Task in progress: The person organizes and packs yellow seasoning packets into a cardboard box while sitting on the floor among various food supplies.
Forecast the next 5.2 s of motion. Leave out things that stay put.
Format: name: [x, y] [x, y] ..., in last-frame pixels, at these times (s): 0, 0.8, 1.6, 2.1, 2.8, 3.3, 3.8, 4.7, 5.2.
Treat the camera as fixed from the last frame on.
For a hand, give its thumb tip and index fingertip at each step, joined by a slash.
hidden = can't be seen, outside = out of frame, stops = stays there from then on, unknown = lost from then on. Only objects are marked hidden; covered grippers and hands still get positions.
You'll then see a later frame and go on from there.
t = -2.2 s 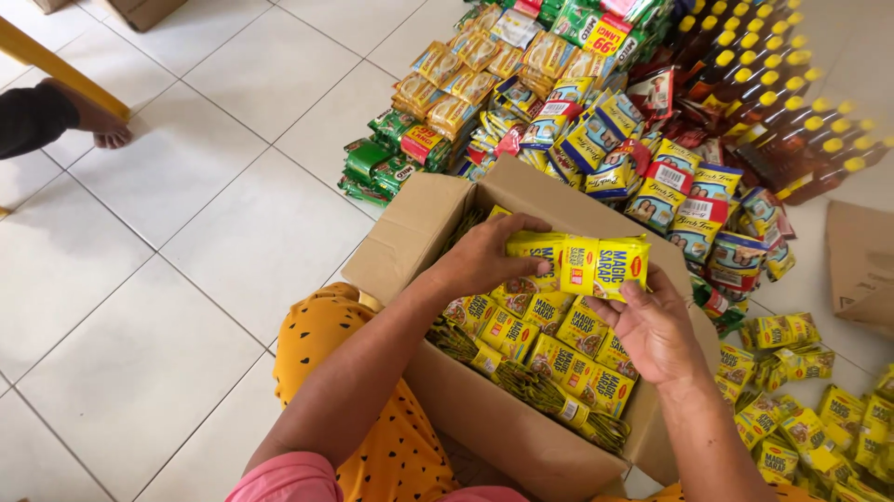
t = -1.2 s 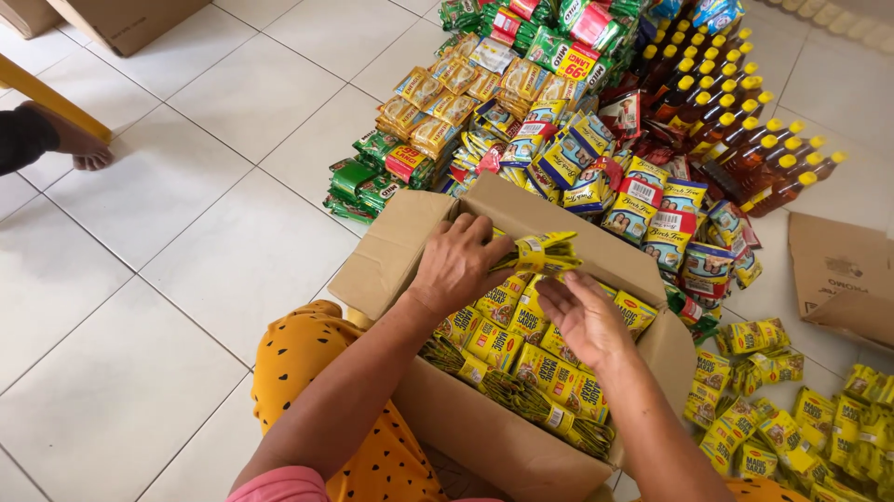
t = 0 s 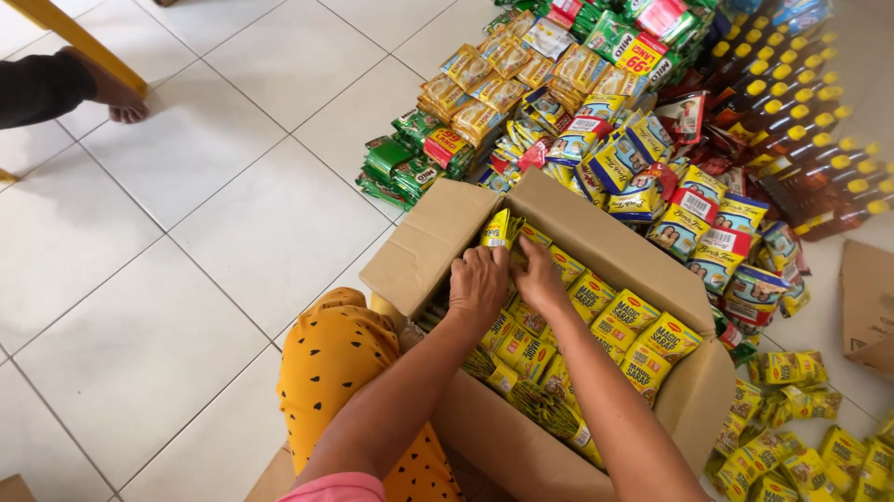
yellow Magic Sarap packet bundle: [496, 240] [498, 240] [496, 231] [494, 237] [496, 237] [498, 244] [530, 265] stops
yellow Magic Sarap packet bundle: [739, 414] [739, 414] [739, 414] [739, 414] [739, 414] [739, 414] [739, 414] [739, 414] [767, 429]
left hand: [495, 267]/[492, 260] [495, 263]/[492, 257] [500, 270]/[488, 236] [501, 274]/[493, 258] [498, 290]/[488, 266] [495, 309]/[485, 263] [551, 300]/[548, 276] [829, 491]/[813, 455] [764, 468]/[741, 449]
right hand: [514, 262]/[523, 235] [514, 271]/[530, 244] [501, 237]/[495, 222] [523, 227]/[519, 222] [504, 266]/[500, 235] [512, 262]/[499, 238] [631, 328]/[631, 291] outside/[858, 488] [757, 457]/[753, 451]

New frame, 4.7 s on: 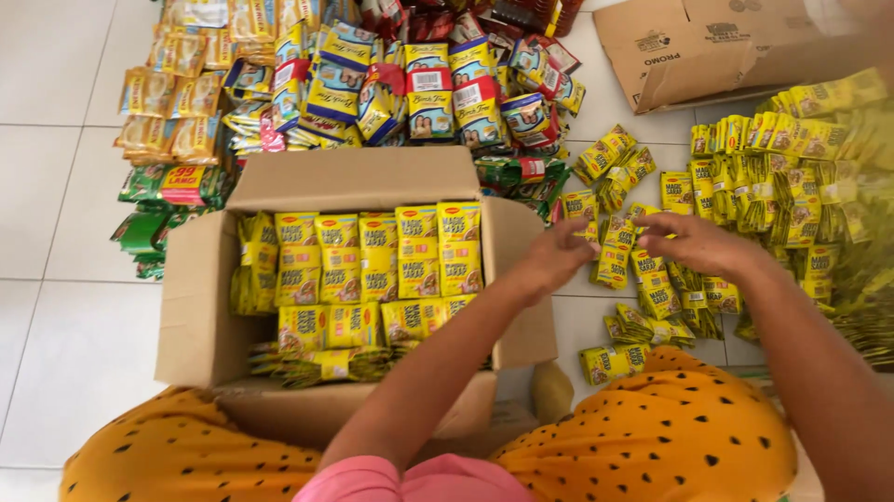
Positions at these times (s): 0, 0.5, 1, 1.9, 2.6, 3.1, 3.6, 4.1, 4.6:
yellow Magic Sarap packet bundle: [580, 219] [591, 214] [587, 209] [641, 200] [457, 213] [379, 223] [373, 225] [372, 233] [379, 230]
left hand: [598, 249]/[588, 225] [603, 246]/[587, 242] [588, 242]/[581, 230] [630, 224]/[602, 207] [480, 271]/[469, 224] [402, 271]/[400, 233] [385, 246]/[384, 222] [371, 243]/[378, 223] [380, 241]/[383, 223]
right hand: [643, 243]/[635, 223] [597, 240]/[598, 236] [584, 236]/[604, 228] [655, 214]/[656, 203] [505, 267]/[500, 192] [424, 249]/[430, 227] [412, 253]/[416, 240] [412, 265]/[409, 238] [405, 265]/[399, 234]

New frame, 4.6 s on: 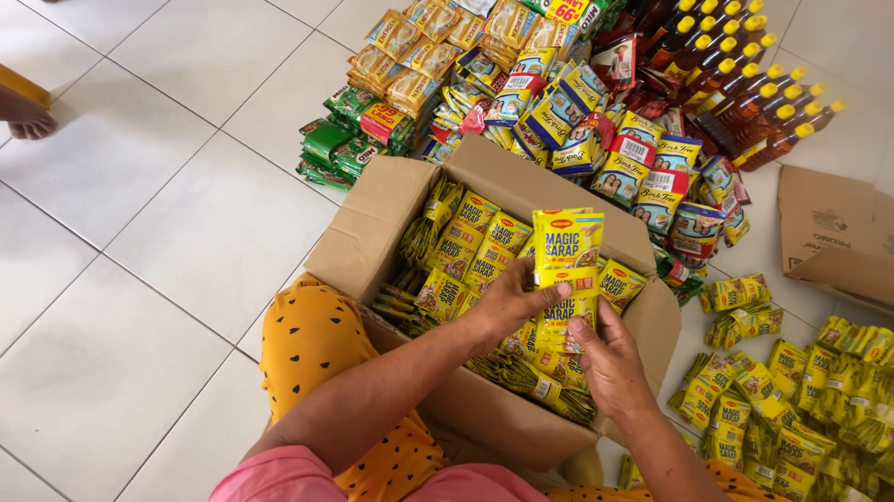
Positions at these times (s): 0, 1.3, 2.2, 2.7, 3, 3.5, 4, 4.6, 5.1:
yellow Magic Sarap packet bundle: [566, 280] [579, 267] [592, 265] [588, 265] [580, 261] [508, 237] [474, 227] [469, 232] [476, 226]
left hand: [567, 291]/[562, 273] [567, 320]/[547, 257] [564, 336]/[577, 263] [546, 321]/[557, 266] [537, 308]/[539, 254] [486, 269]/[473, 239] [466, 272]/[443, 242] [458, 275]/[453, 245] [459, 270]/[461, 238]
right hand: [575, 321]/[572, 289] [579, 305]/[566, 290] [607, 290]/[573, 274] [577, 303]/[560, 279] [557, 292]/[552, 276] [503, 278]/[498, 270] [468, 268]/[464, 262] [465, 276]/[468, 272] [467, 273]/[499, 205]

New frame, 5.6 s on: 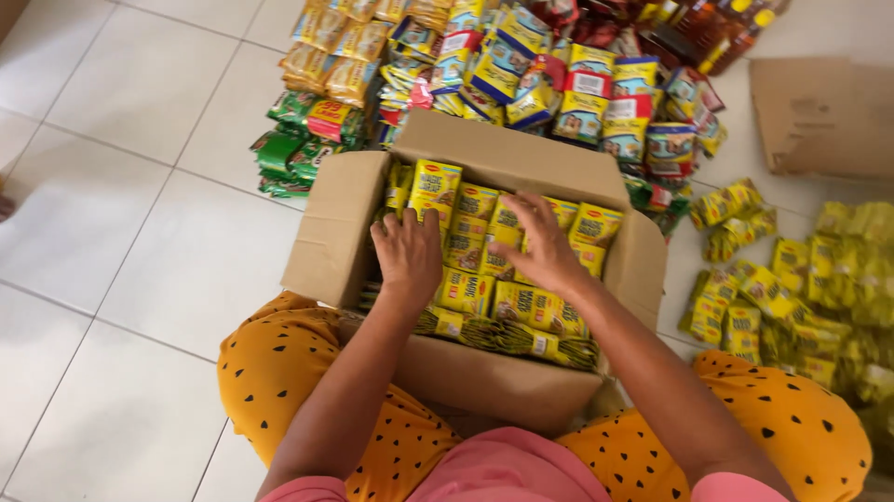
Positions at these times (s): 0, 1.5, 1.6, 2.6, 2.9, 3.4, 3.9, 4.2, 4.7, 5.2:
yellow Magic Sarap packet bundle: [432, 201] [414, 224] stops
yellow Magic Sarap packet bundle: hidden [700, 377] [706, 366] [778, 333] [828, 305] [618, 299] [546, 291] [499, 264] [455, 229] [444, 232]
left hand: [431, 253]/[427, 221] [669, 373]/[670, 342] [674, 372]/[669, 338] [729, 331]/[708, 283] [765, 332]/[747, 262] [606, 345]/[558, 296] [523, 324]/[514, 292] [492, 296]/[476, 272] [471, 280]/[430, 259] [476, 280]/[427, 265]
right hand: [492, 250]/[506, 197] [684, 380]/[694, 388] [694, 374]/[698, 380] [814, 351]/[796, 319] [822, 331]/[817, 283] [613, 331]/[622, 278] [553, 324]/[560, 272] [515, 298]/[516, 262] [468, 262]/[478, 224] [452, 261]/[466, 231]

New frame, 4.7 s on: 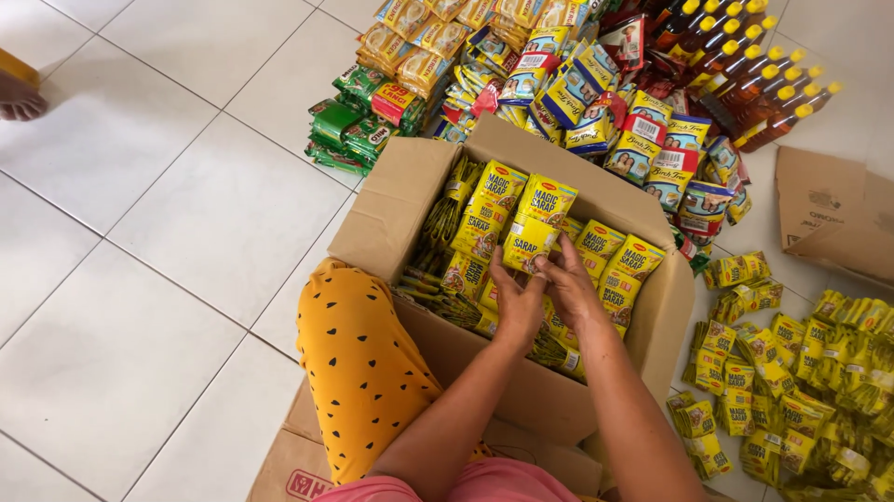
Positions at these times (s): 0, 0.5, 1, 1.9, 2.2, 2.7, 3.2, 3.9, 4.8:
yellow Magic Sarap packet bundle: [698, 434] [698, 434] [698, 434] [698, 434] [698, 434] [698, 434] [663, 417] [644, 405] [726, 341]
left hand: [540, 274]/[499, 248] [548, 276]/[496, 253] [546, 274]/[505, 258] [561, 291]/[554, 270] [625, 339]/[630, 325] [755, 412]/[771, 387] [716, 399]/[732, 385] [691, 399]/[692, 379] [763, 359]/[761, 327]
right hand: [538, 258]/[550, 227] [523, 254]/[536, 231] [518, 255]/[528, 232] [622, 279]/[615, 262] [737, 317]/[730, 308] [696, 419]/[685, 401] [685, 420]/[672, 389] [660, 405]/[658, 379] [768, 368]/[764, 355]

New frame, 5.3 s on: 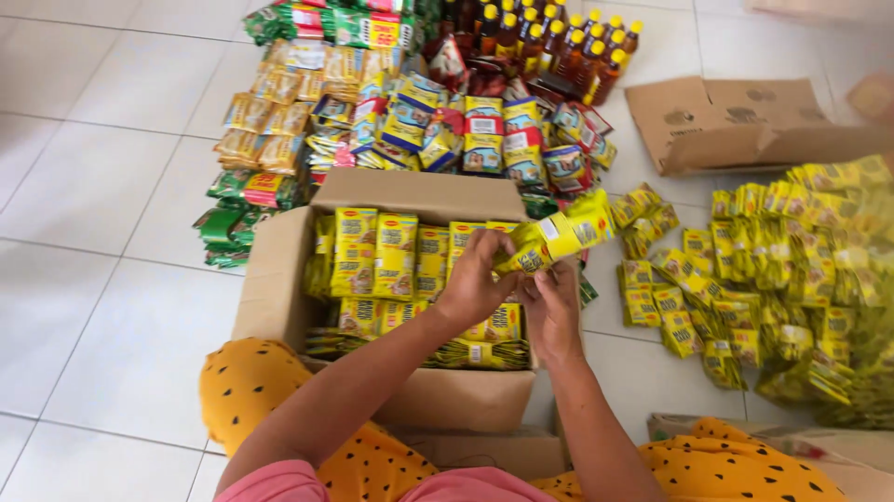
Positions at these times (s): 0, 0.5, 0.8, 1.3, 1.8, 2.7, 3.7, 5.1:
yellow Magic Sarap packet bundle: [556, 236] [533, 253] [516, 275] [470, 320] [458, 280] [468, 316] [453, 268] [441, 257]
left hand: [517, 276]/[506, 247] [478, 330]/[491, 315] [442, 275]/[415, 225] [434, 289]/[436, 218] [451, 275]/[429, 231] [452, 289]/[441, 266] [441, 273]/[402, 257] [400, 295]/[388, 272]
right hand: [543, 275]/[541, 255] [546, 239]/[503, 232] [527, 248]/[475, 249] [463, 294]/[426, 324] [442, 325]/[456, 291] [447, 338]/[459, 303] [457, 293]/[452, 248] [447, 282]/[459, 245]

